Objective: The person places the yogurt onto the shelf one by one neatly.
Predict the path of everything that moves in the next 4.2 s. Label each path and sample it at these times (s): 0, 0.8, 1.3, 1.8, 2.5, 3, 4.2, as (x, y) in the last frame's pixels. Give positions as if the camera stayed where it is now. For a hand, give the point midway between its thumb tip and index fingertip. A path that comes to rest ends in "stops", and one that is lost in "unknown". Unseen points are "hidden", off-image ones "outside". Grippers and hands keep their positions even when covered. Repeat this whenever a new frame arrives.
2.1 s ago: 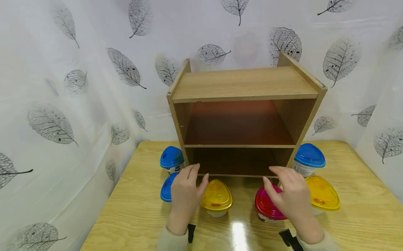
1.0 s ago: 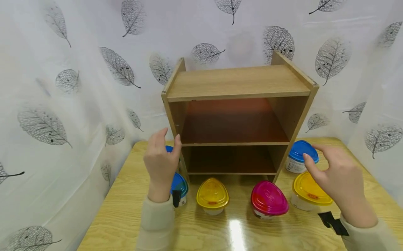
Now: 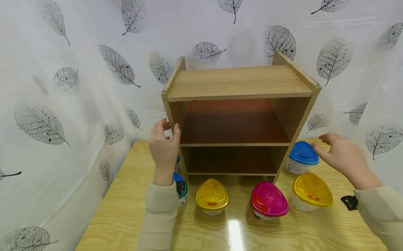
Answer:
right hand: (316, 143) (308, 148) (303, 155) (304, 156) (303, 154) (301, 151) (301, 151)

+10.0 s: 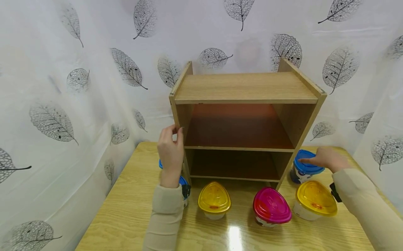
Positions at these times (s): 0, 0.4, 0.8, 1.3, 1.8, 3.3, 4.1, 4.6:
right hand: (309, 163) (304, 156) (306, 158) stops

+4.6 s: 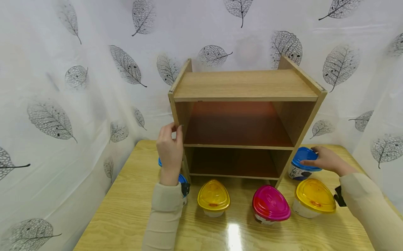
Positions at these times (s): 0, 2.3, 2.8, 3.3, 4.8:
right hand: (307, 157) (310, 166) unknown

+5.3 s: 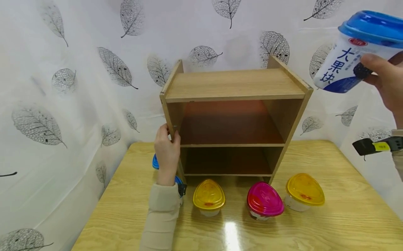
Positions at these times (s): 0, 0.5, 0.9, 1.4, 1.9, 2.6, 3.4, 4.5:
blue-lidded blackberry yogurt cup: hidden hidden (275, 52) (249, 54) (226, 56) (217, 60) (217, 60) (213, 61)

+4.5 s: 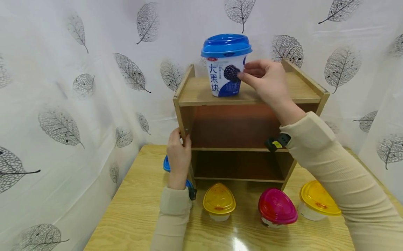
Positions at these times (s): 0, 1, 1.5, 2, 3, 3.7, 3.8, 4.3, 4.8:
blue-lidded blackberry yogurt cup: (226, 65) (216, 64) stops
yellow-lidded yogurt cup: (317, 201) (317, 201) (317, 201) (317, 201) (317, 198) (315, 194) (315, 194) (314, 194) (311, 195)
right hand: (241, 71) (232, 69) (260, 76) (298, 128) (317, 187) stops

